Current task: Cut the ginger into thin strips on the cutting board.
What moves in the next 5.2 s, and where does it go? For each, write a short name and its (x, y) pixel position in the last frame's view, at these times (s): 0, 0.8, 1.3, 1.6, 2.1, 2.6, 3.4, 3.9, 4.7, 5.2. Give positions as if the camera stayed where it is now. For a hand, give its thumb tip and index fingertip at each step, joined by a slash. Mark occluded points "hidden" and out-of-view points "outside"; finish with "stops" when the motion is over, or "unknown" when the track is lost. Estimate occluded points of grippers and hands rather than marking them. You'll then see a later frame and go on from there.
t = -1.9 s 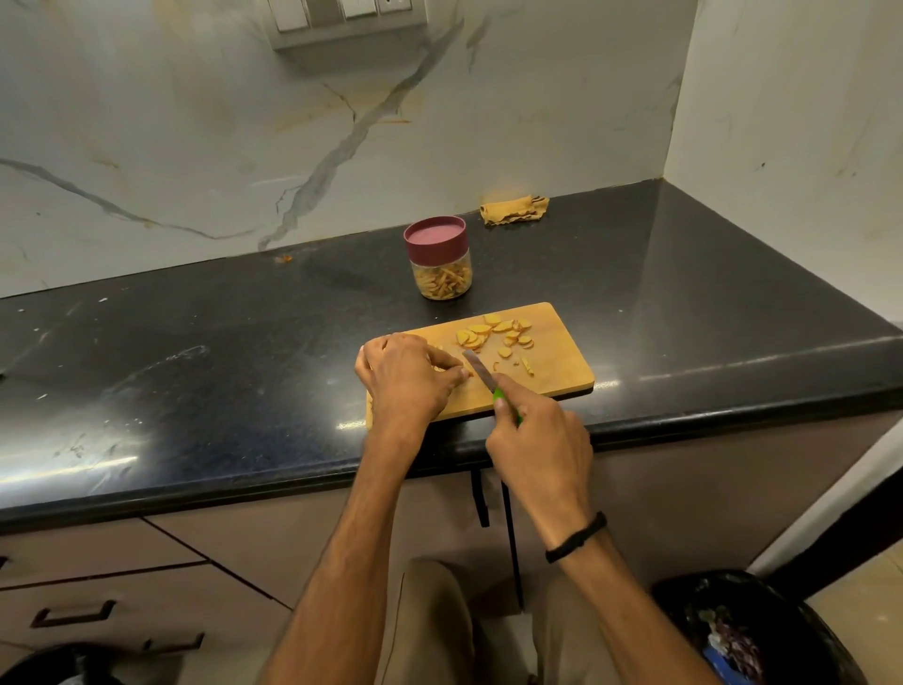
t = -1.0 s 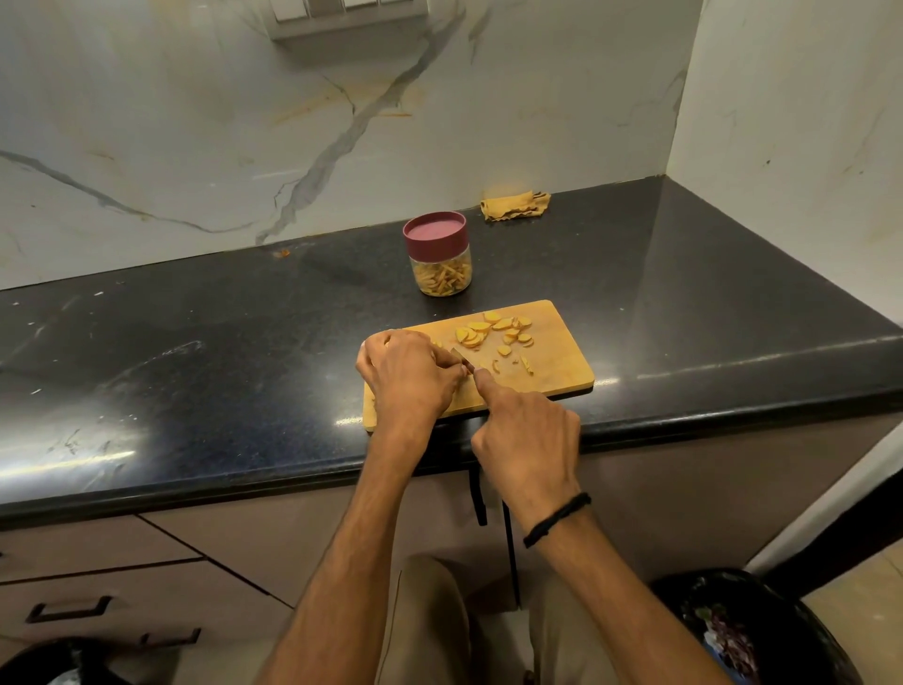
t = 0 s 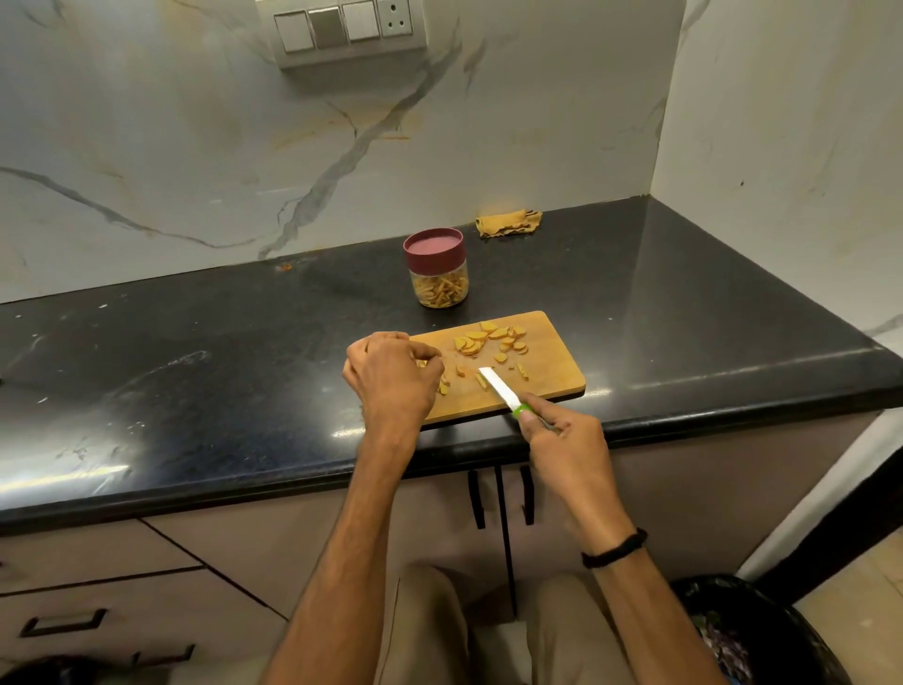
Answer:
small knife with green handle: (515, 404) (535, 401) (467, 401) (464, 393) (447, 392) (466, 391) (496, 395) (531, 394) (495, 366) (509, 370)
bunch of thin ginger strips: (481, 380) (481, 380) (448, 377) (433, 378) stops
yellow ginger slice: hidden hidden hidden hidden hidden (453, 344) (468, 339) (475, 337) (428, 298) (452, 320)
left hand: (437, 352)/(432, 346) (410, 338)/(408, 326) (375, 316)/(401, 326) (365, 313)/(398, 328) (371, 306)/(405, 326) (384, 305)/(411, 323) (474, 319)/(472, 317) (483, 323)/(472, 323) (416, 290)/(423, 292) (447, 314)/(450, 315)
right hand: (524, 410)/(523, 388) (537, 414)/(544, 382) (467, 413)/(477, 372) (466, 409)/(475, 364) (451, 410)/(461, 362) (476, 415)/(479, 360) (510, 406)/(497, 364) (525, 392)/(522, 358) (495, 365)/(497, 332) (513, 377)/(512, 342)

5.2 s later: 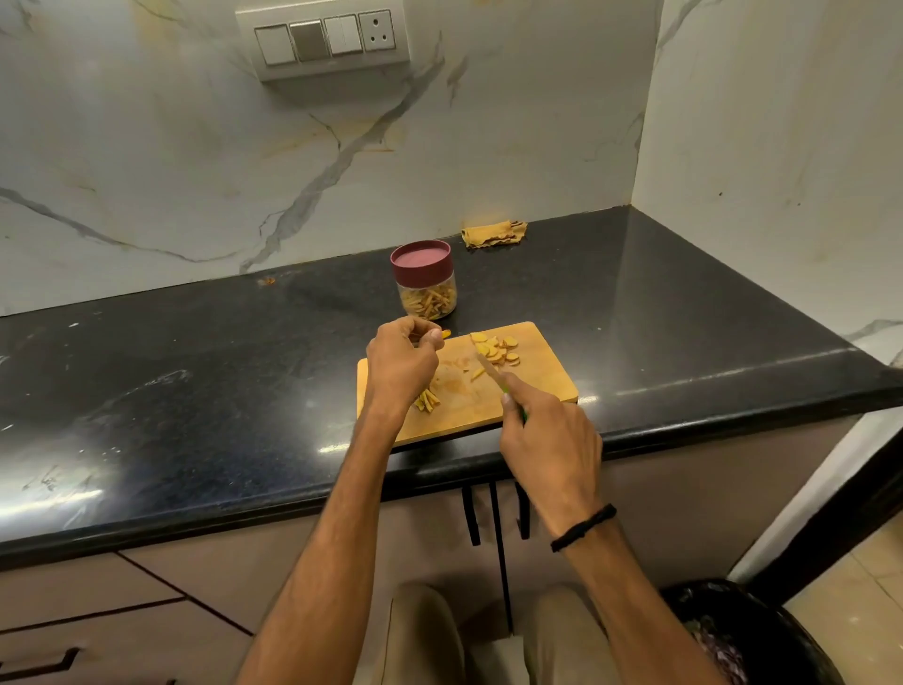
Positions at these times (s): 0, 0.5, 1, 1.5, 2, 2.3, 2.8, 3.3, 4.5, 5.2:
small knife with green handle: (502, 384) (491, 400) (464, 408) (496, 385) (491, 387) (486, 388) (481, 388) (507, 403) (493, 406) (500, 412)
yellow ginger slice: (443, 333) (427, 330) (425, 332) (460, 358) (464, 376) (463, 374) (464, 373) (464, 372) (462, 373) (457, 372)
left hand: (437, 328)/(440, 328) (423, 325)/(420, 317) (422, 330)/(420, 315) (457, 360)/(460, 335) (460, 365)/(448, 346) (469, 369)/(459, 355) (467, 366)/(456, 351) (466, 371)/(455, 353) (466, 371)/(450, 356) (462, 375)/(448, 360)
right hand: (507, 391)/(504, 355) (494, 410)/(503, 366) (461, 428)/(473, 376) (501, 401)/(507, 364) (493, 397)/(497, 361) (488, 395)/(490, 354) (488, 405)/(484, 363) (516, 417)/(515, 373) (508, 436)/(505, 376) (513, 417)/(512, 396)

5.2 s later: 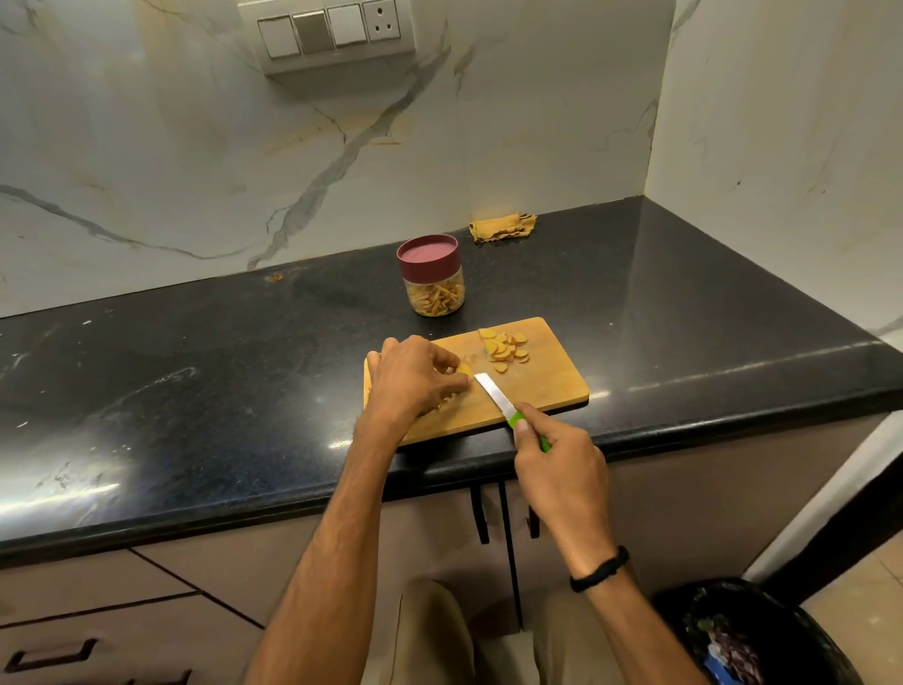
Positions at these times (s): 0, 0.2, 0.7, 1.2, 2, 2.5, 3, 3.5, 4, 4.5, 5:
small knife with green handle: (508, 411) (521, 406) (491, 391) (480, 385) (477, 388) (484, 403) (498, 406) (495, 363) (506, 344) (474, 383) (487, 378)
wooden cutting board: (474, 381) (474, 381) (474, 381) (474, 381) (474, 381) (474, 381) (470, 376) (464, 373) (459, 368) stops
left hand: (469, 373)/(455, 357) (470, 373)/(458, 357) (469, 372)/(459, 358) (468, 371)/(460, 359) (466, 370)/(460, 361) (468, 372)/(458, 360) (465, 370)/(454, 357) (457, 365)/(449, 352) (455, 359)/(444, 346) stops
right hand: (522, 417)/(521, 395) (534, 415)/(536, 392) (492, 406)/(494, 366) (484, 402)/(486, 359) (479, 418)/(482, 361) (494, 442)/(497, 376) (506, 425)/(510, 374) (496, 391)/(509, 346) (505, 372)/(517, 329) (476, 401)/(477, 360) (495, 391)/(492, 353)

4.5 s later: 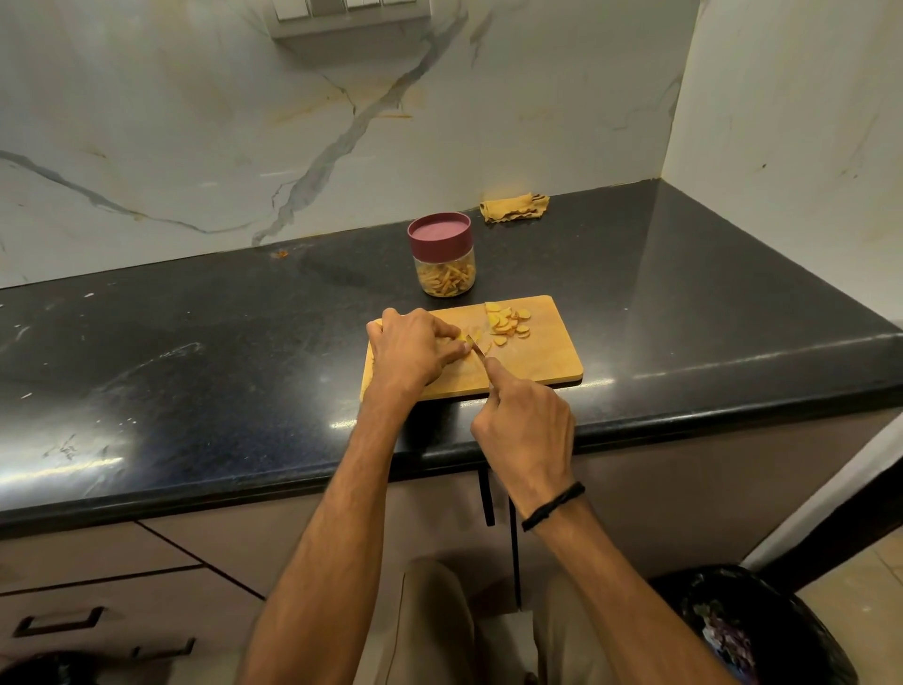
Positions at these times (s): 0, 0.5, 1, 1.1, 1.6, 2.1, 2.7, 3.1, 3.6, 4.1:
small knife with green handle: (487, 364) (502, 360) (531, 332) (533, 330) (487, 341) (472, 347) (470, 347) (476, 359) (491, 355) (468, 348)
right hand: (489, 382)/(491, 341) (509, 373)/(507, 334) (534, 337)/(533, 318) (539, 332)/(537, 316) (488, 347)/(491, 310) (477, 358)/(475, 323) (474, 352)/(466, 330) (487, 378)/(479, 343) (499, 366)/(498, 335) (470, 351)/(469, 323)

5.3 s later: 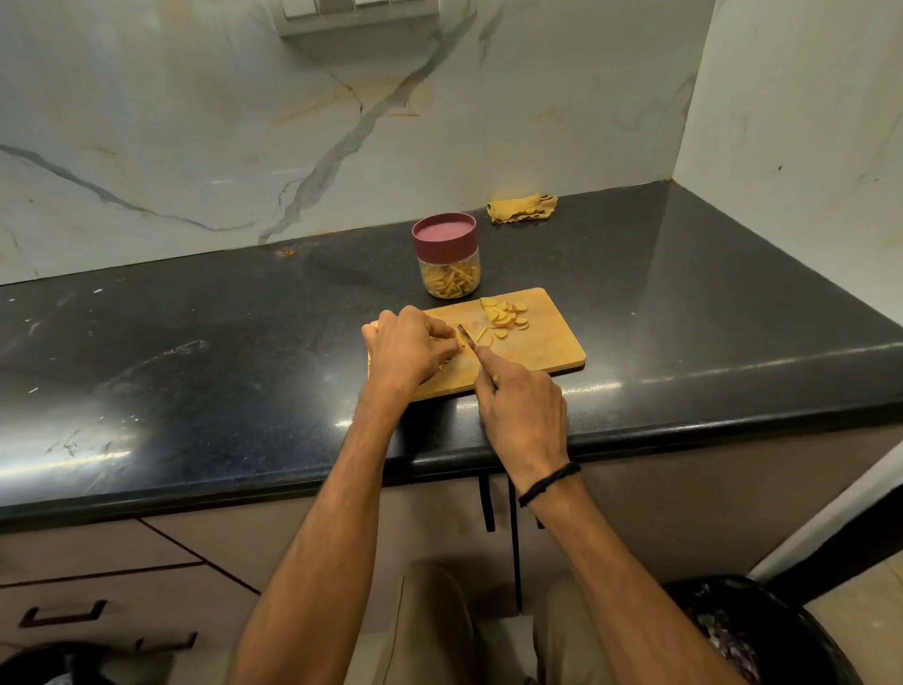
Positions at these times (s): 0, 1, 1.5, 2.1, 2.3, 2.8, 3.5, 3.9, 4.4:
small knife with green handle: (477, 353) (473, 355) (480, 376) (494, 355) (477, 356) (499, 361) (487, 361) (465, 359) (527, 318)
left hand: (456, 336)/(452, 332) (455, 331)/(452, 328) (456, 331)/(448, 329) (464, 330)/(454, 323) (462, 330)/(453, 323) (463, 325)/(452, 323) (451, 315)/(445, 314) (435, 303)/(437, 306) (471, 300)/(470, 293)
right hand: (481, 361)/(481, 329) (473, 357)/(471, 330) (488, 393)/(487, 360) (497, 372)/(504, 336) (479, 372)/(484, 338) (499, 368)/(507, 333) (488, 374)/(495, 339) (471, 370)/(476, 336) (528, 324)/(528, 297)

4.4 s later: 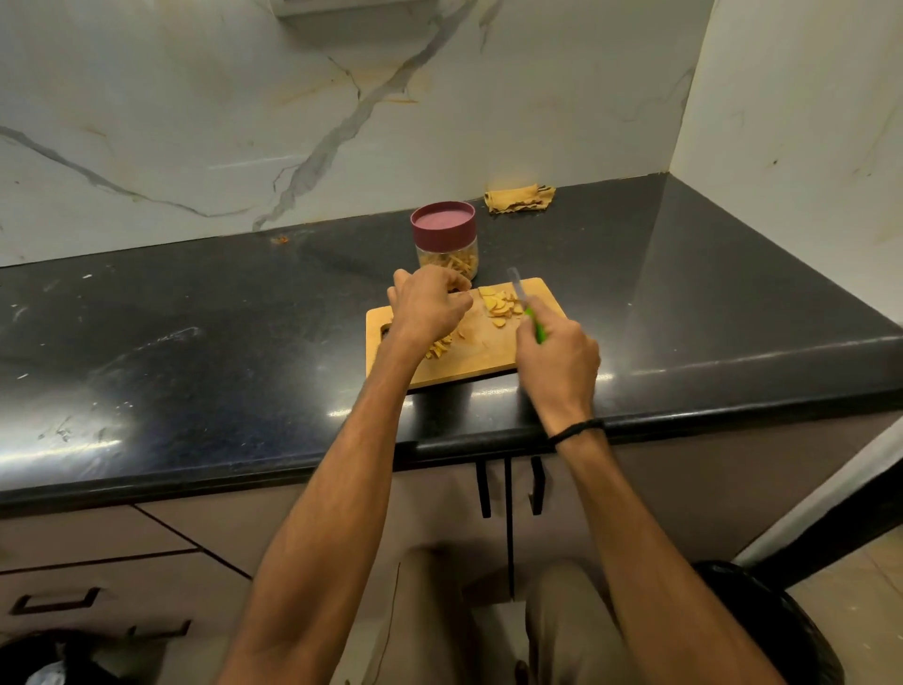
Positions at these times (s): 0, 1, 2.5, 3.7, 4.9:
small knife with green handle: (526, 306) (546, 303) (503, 326) (501, 330) (493, 335)
round ginger slice: (490, 295) (488, 293) (471, 318) stops
left hand: (470, 288)/(469, 281) (496, 304)/(485, 282) (464, 324)/(452, 292) (469, 313)/(468, 298) (476, 314)/(455, 308)
right hand: (528, 312)/(528, 286) (553, 308)/(556, 289) (507, 328)/(504, 305) (501, 331)/(503, 304) (494, 343)/(489, 323)

